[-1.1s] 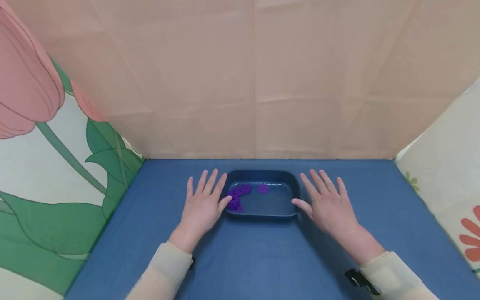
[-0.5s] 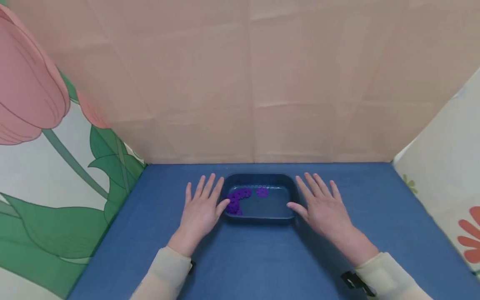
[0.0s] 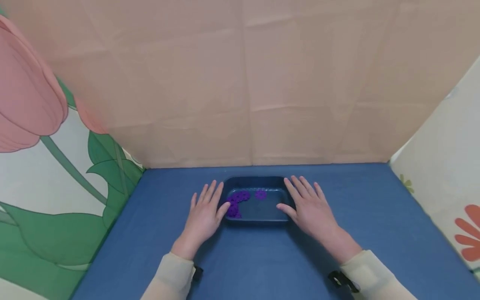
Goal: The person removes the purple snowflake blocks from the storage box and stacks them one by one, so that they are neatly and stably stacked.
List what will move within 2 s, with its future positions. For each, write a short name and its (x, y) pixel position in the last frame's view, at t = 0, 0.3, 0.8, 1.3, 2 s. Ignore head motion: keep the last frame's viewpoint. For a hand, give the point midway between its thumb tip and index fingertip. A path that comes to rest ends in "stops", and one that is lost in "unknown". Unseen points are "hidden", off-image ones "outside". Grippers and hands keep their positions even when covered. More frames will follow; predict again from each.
right hand: (292, 194) (284, 194) (274, 192) (267, 194) (261, 190)

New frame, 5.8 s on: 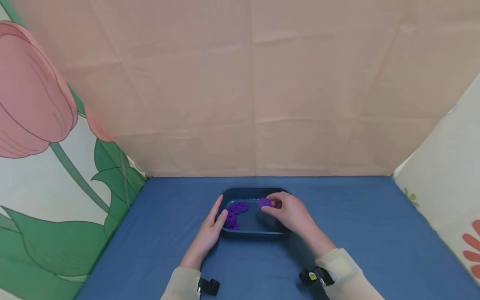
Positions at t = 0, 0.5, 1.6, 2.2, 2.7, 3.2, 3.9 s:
purple snowflake block: hidden (293, 200) (319, 209) stops

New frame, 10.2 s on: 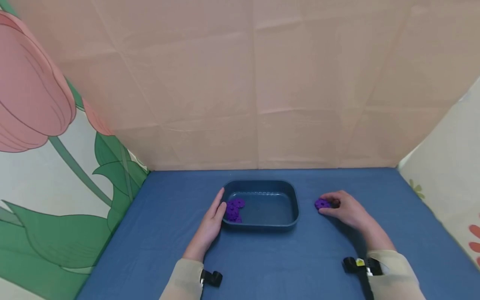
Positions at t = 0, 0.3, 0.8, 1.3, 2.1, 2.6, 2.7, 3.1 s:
right hand: (330, 204) (329, 204) (331, 204) (331, 204) (302, 186) (261, 192) (257, 192) (250, 196)

